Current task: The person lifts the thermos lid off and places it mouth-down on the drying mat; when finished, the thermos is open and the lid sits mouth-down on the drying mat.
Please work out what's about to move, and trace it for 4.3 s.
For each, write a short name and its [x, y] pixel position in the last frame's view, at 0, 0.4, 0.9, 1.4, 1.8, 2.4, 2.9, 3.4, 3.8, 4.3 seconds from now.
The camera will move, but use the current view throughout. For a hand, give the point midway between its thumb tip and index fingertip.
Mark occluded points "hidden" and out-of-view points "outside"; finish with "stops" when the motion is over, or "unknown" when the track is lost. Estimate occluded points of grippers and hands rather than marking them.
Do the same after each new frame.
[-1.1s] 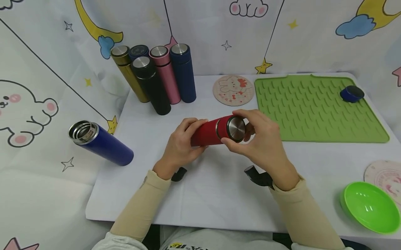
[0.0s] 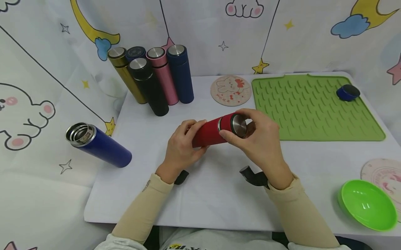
red thermos body: [207, 134] [204, 139] [202, 142] [202, 139] [194, 141] [173, 153] [145, 165] [118, 171] [98, 175] [87, 176]
red thermos lid with steel top: [234, 126] [232, 133] [232, 137] [246, 132] [269, 127] [322, 105] [349, 101] [353, 105] [355, 106] hidden
left hand: [208, 134] [209, 140] [209, 142] [205, 142] [197, 142] [176, 155] [146, 165] [120, 172] [101, 174] [91, 174]
right hand: [230, 124] [228, 132] [226, 138] [243, 132] [269, 125] [325, 102] [351, 101] [361, 107] [367, 108] unknown

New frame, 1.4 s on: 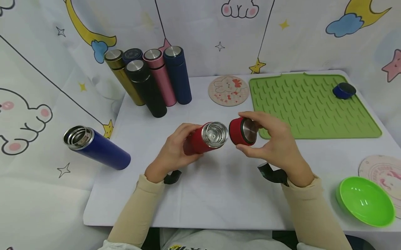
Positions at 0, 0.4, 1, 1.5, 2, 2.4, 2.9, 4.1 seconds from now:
red thermos body: [200, 140] [192, 142] [171, 154] [143, 166] [116, 173] [97, 178] [86, 179] [87, 170]
red thermos lid with steel top: [243, 131] [267, 126] [318, 104] [345, 99] [349, 103] [351, 104] hidden [352, 110]
left hand: [204, 142] [195, 142] [174, 156] [144, 166] [118, 174] [99, 177] [89, 177] [87, 179]
right hand: [241, 131] [266, 124] [321, 100] [347, 99] [357, 105] [362, 106] unknown

